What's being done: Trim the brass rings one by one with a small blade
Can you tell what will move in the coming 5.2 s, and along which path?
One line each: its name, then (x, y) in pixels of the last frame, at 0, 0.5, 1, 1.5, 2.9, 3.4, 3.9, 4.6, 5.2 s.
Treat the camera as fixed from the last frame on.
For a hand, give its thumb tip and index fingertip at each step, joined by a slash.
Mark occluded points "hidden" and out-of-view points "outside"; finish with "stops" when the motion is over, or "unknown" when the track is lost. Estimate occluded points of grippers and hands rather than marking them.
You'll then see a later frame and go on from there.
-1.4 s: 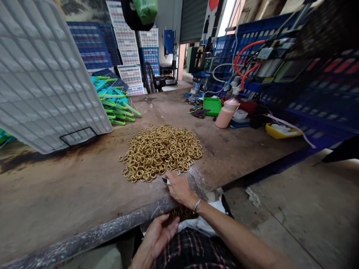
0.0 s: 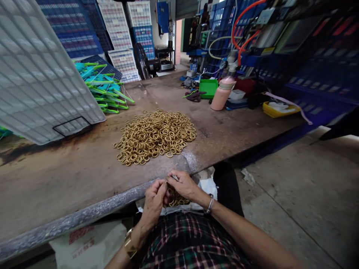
small trimming blade: (175, 178) (173, 183) (173, 181) (171, 183) (171, 162) (168, 158) (171, 162) (169, 165) (167, 172)
brass ring: (169, 155) (169, 155) (169, 155) (169, 155) (169, 155) (166, 160) (162, 166) (162, 169) (162, 170)
left hand: (166, 183)/(168, 189) (169, 180)/(170, 187) (172, 182)/(171, 190) (168, 180)/(167, 187) (166, 186)/(169, 193) (157, 176)/(157, 182) (159, 166)/(159, 166) (161, 170)/(163, 174) (160, 170)/(162, 177)
right hand: (168, 178)/(169, 184) (175, 185)/(171, 185) (176, 184)/(172, 182) (174, 184)/(170, 181) (176, 165)/(172, 161) (174, 159)/(171, 157) (164, 164)/(165, 168) (164, 166)/(165, 171) (170, 175)/(165, 174)

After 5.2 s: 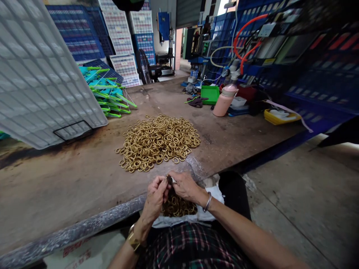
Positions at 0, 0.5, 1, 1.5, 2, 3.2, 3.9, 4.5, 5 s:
small trimming blade: (172, 180) (171, 182) (175, 161) (177, 160) (176, 169) (170, 177) (170, 163) (171, 159) (170, 168)
brass ring: (176, 160) (176, 160) (174, 163) (172, 167) (170, 171) (164, 172) (164, 175) hidden hidden
brass ring: hidden hidden hidden hidden hidden hidden hidden (167, 159) (161, 172)
small bunch of brass rings: hidden hidden (160, 197) (157, 193) hidden hidden (159, 194) (155, 187) hidden
left hand: (167, 178)/(168, 185) (167, 181)/(167, 188) (164, 180)/(164, 184) (160, 178)/(159, 183) (162, 172)/(162, 172) (165, 174)/(165, 179) (163, 177)/(164, 183) (157, 174)/(157, 177) (160, 173)/(161, 175)
right hand: (175, 183)/(170, 182) (174, 182)/(170, 180) (177, 163)/(178, 159) (178, 162)/(179, 159) (174, 170)/(173, 168) (172, 178)/(169, 179) (173, 165)/(171, 162) (168, 160)/(165, 162) (162, 173)/(162, 179)

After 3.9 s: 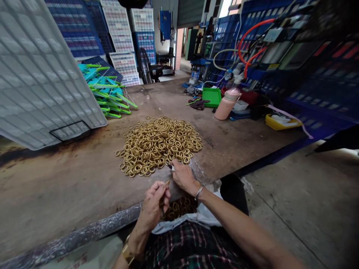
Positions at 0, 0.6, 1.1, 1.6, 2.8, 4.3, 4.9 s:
small trimming blade: (171, 167) (173, 164) (171, 173) (171, 175) (173, 169) (172, 173) (171, 176)
brass ring: hidden (168, 163) (163, 178) (163, 179) (167, 182) hidden hidden
small bunch of brass rings: (162, 202) (157, 194) hidden hidden hidden hidden hidden
left hand: (165, 184)/(166, 190) (159, 180)/(158, 183) (162, 179)/(163, 181) (163, 181)/(164, 185) (165, 184)/(166, 190) (161, 180)/(163, 183) (163, 185)/(163, 188)
right hand: (174, 170)/(172, 166) (169, 165)/(166, 166) (163, 178)/(163, 185) (163, 176)/(164, 183) (177, 172)/(174, 170) (164, 175)/(167, 182) (164, 180)/(164, 184)

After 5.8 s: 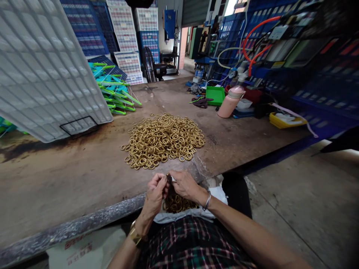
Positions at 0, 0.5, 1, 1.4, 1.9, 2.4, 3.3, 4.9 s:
small trimming blade: (171, 179) (177, 167) (179, 161) (179, 165) (175, 170) (175, 168) (171, 179) (184, 158)
brass ring: (182, 158) (178, 162) (173, 166) (170, 169) (168, 174) (168, 176) (168, 175) hidden
left hand: (167, 176)/(165, 181) (169, 180)/(166, 187) (162, 177)/(164, 178) (164, 172)/(162, 171) (166, 174)/(167, 178) stops
right hand: (174, 181)/(170, 181) (181, 170)/(178, 167) (186, 162)/(183, 160) (173, 168)/(173, 171) (169, 172)/(172, 176) (169, 171)/(170, 176) (174, 180)/(171, 181) (184, 163)/(180, 157)

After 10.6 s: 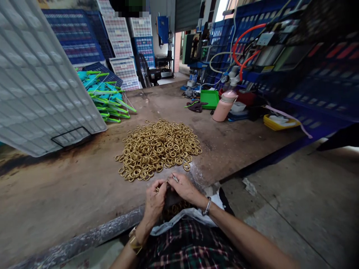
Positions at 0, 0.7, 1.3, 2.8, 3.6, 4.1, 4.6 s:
small trimming blade: (175, 179) (172, 185) (173, 179) (203, 223) (207, 206) (186, 167) (197, 164)
left hand: (167, 182)/(169, 185) (167, 182)/(167, 186) (168, 183)/(166, 188) (192, 212)/(191, 207) unknown
right hand: (169, 178)/(171, 186) (173, 186)/(170, 187) (177, 184)/(173, 180) (201, 224)/(200, 228) (199, 202)/(194, 203) (190, 170)/(186, 166) (189, 164)/(190, 168)

